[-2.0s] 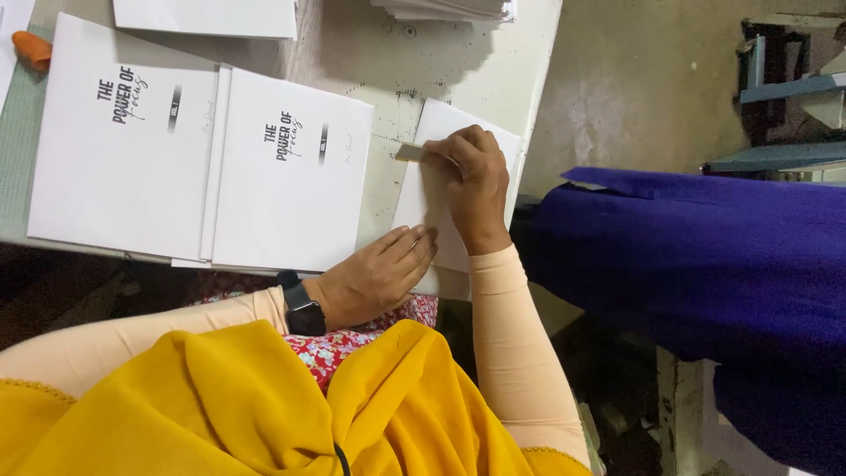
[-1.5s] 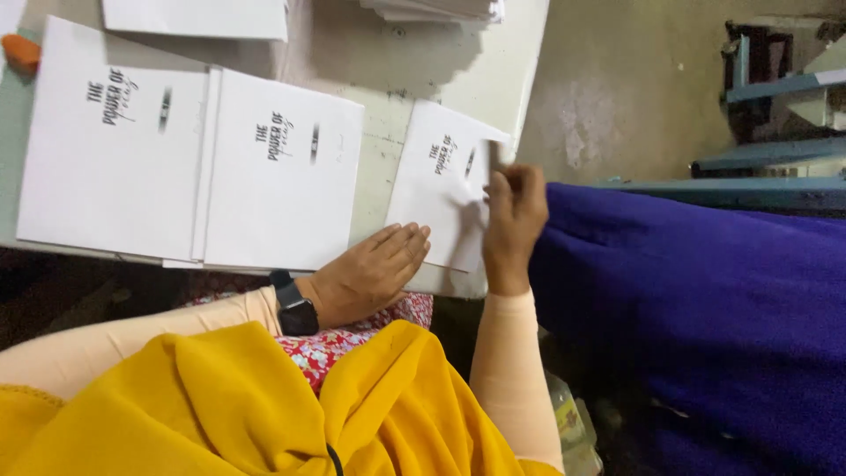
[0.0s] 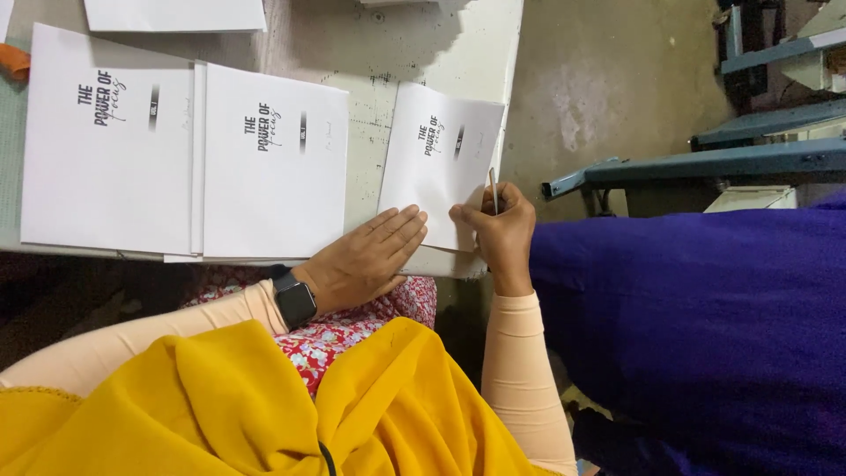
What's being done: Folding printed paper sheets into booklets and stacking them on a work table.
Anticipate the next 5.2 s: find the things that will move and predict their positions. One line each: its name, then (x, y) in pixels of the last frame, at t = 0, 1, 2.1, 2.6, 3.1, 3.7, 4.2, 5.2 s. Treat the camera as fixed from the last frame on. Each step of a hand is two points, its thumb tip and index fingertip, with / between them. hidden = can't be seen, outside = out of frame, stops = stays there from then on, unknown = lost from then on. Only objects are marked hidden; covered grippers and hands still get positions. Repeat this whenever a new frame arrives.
flat metal folding tool: (494, 196) (420, 189) (430, 168) (419, 221) (421, 213) (438, 223) (421, 168) (355, 210)
white printed booklet: (440, 168) (438, 165) (437, 169) (439, 170) (433, 171) (434, 172) (437, 164) (400, 102)
left hand: (406, 277)/(427, 232) (397, 267)/(420, 238) (413, 274)/(416, 237) (400, 164)/(404, 139) (394, 186)/(402, 140) (380, 185)/(381, 190) (366, 256)/(380, 242) (195, 221)/(179, 167)
right hand: (458, 204)/(484, 204) (417, 182)/(406, 182) (421, 165)/(408, 157) (397, 220)/(390, 215) (413, 212)/(407, 211) (433, 215)/(424, 205) (395, 160)/(397, 159) (348, 197)/(355, 193)

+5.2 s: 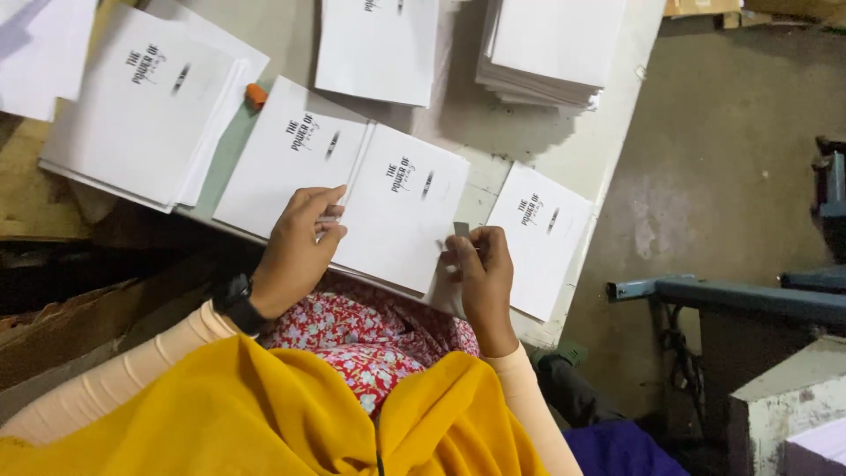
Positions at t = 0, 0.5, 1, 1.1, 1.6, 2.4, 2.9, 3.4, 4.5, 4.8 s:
flat metal folding tool: (461, 254) (460, 258) (521, 292) (550, 305) (577, 298) (577, 295) (576, 293) (579, 281) (546, 186) (560, 164)
white printed booklet: (399, 209) (401, 211) (463, 220) (501, 226) (538, 239) stops
left hand: (339, 232)/(343, 190) (352, 233)/(346, 192) (425, 237)/(430, 221) (452, 243)/(458, 198) (488, 294)/(496, 265) (497, 295)/(515, 266) (495, 302)/(520, 279) (479, 339)/(519, 275) (466, 322)/(515, 274) (465, 323)/(514, 275)
right hand: (459, 242)/(465, 240) (458, 250)/(460, 248) (490, 273)/(512, 271) (525, 277)/(544, 281) (564, 281)/(578, 285) (543, 284)/(575, 279) (541, 281)/(566, 280) (586, 276)/(584, 264) (533, 183)/(533, 181) (555, 163)/(558, 160)

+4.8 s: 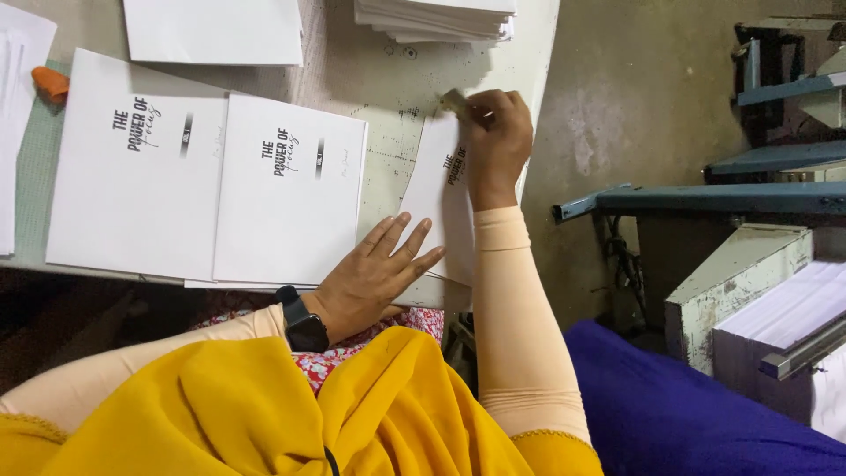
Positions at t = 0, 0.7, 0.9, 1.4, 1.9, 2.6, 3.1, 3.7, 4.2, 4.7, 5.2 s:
flat metal folding tool: (473, 114) (440, 228) (427, 257) (433, 282) (434, 239) (504, 240) (504, 258) (398, 238) (389, 245) (517, 245) hidden
white printed booklet: hidden hidden hidden hidden hidden (450, 207) (406, 162) hidden hidden hidden hidden
white printed booklet: (457, 201) (459, 208) (454, 208) (448, 210) (450, 207) (459, 214) (410, 169) (209, 28) stops
white printed booklet: (291, 189) (291, 189) (291, 189) (291, 189) (291, 189) (291, 189) (291, 189) (291, 189) (322, 206) (454, 218) (452, 213)
left hand: (400, 309)/(441, 252) (412, 173)/(422, 170) (407, 174)/(427, 170) (406, 211)/(423, 174) (397, 160)/(422, 168) (415, 228)/(406, 177) (343, 164)/(348, 131) (166, 63)/(130, 5) (301, 229)/(293, 180) (413, 284)/(422, 241) (423, 286)/(408, 260)
right hand: (468, 112)/(470, 110) (416, 220)/(410, 216) (407, 254)/(402, 241) (405, 281)/(394, 276) (396, 237)/(394, 226) (510, 235)/(514, 225) (508, 252)/(509, 243) (401, 231)/(395, 213) (384, 240)/(388, 213) (478, 245)/(505, 223) (500, 245)/(496, 245)

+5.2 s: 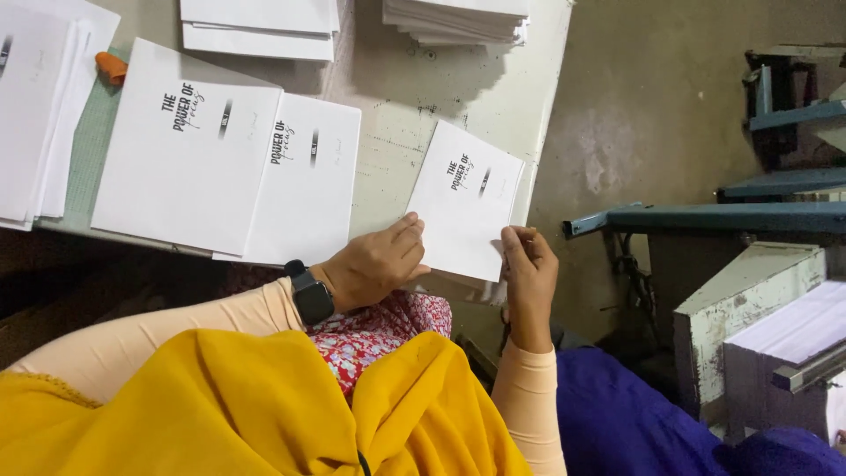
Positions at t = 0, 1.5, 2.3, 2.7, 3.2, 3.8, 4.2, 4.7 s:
flat metal folding tool: hidden (514, 237) (441, 206) (450, 145) (450, 191) (431, 254) (447, 260) (416, 290)
left hand: (432, 269)/(420, 243) (417, 270)/(445, 253) (417, 276)/(435, 254) (414, 274)/(442, 250) (431, 299)/(428, 258) (420, 164)/(429, 160) (418, 156)/(423, 161) (422, 157)/(427, 168)
right hand: (507, 233)/(504, 234) (473, 236)/(500, 231) (429, 200)/(423, 200) (443, 139)/(440, 140) (442, 192)/(434, 187) (405, 253)/(400, 248) (435, 250)/(426, 245) (381, 308)/(389, 293)

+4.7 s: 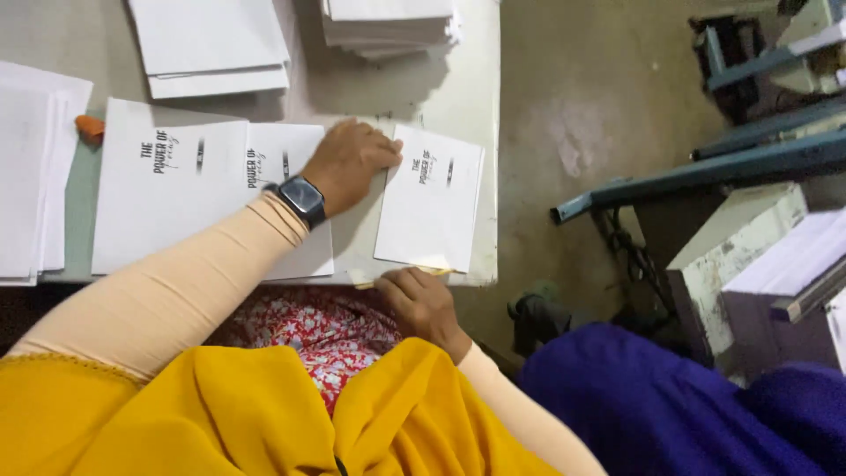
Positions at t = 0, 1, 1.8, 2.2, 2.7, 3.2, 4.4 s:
flat metal folding tool: (403, 278) (379, 216) (382, 200) (459, 211) (463, 225) (452, 218) (450, 220)
white printed booklet: (430, 198) outside (180, 24) stops
white printed booklet: (286, 169) (286, 169) (296, 191) (390, 191) stops
left hand: (388, 157)/(395, 167) (177, 7)/outside (233, 215)/(217, 173) (379, 266)/(374, 243) (375, 255)/(372, 241) (375, 259)/(374, 238) (375, 270)/(384, 234)
right hand: (373, 300)/(379, 285) (378, 220)/(377, 202) (352, 207)/(365, 189) (433, 213)/(445, 199) (444, 205)/(454, 208) (422, 224)/(452, 201) (421, 224)/(445, 210)

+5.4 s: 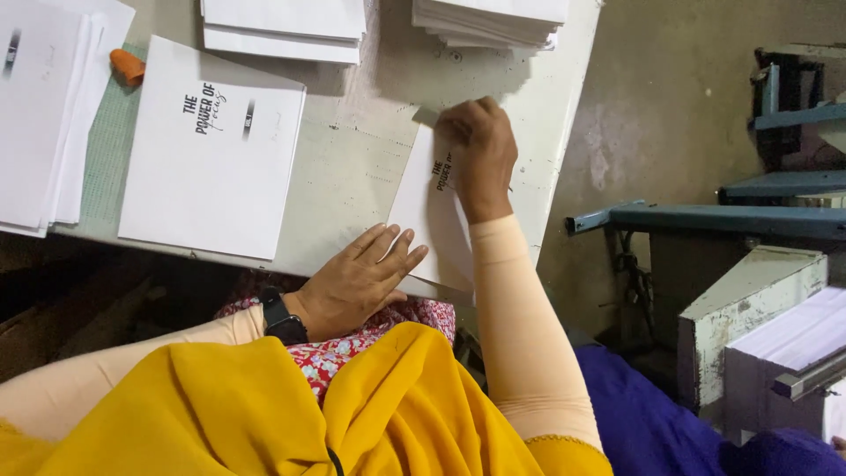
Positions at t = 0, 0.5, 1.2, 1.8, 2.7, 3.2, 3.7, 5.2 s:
flat metal folding tool: (452, 124) (435, 196) (407, 294) (452, 264) (396, 232) (470, 247) (471, 251) (556, 92)
white printed booklet: (444, 206) (445, 203) (447, 204) (409, 211) hidden hidden hidden hidden
white printed booklet: (213, 149) (213, 149) (213, 149) (213, 149) (241, 171) (392, 209) (386, 211) outside
left hand: (409, 295)/(424, 254) (397, 202)/(397, 200) (404, 160)/(416, 159) (382, 188)/(368, 180) (195, 144)/(158, 90) (363, 223)/(368, 161) (356, 295)/(352, 263) outside
right hand: (447, 116)/(444, 123) (421, 195)/(411, 191) (390, 296)/(385, 288) (463, 274)/(462, 262) (407, 257)/(399, 232) (449, 245)/(474, 228) (449, 247)/(467, 235) (524, 87)/(538, 84)

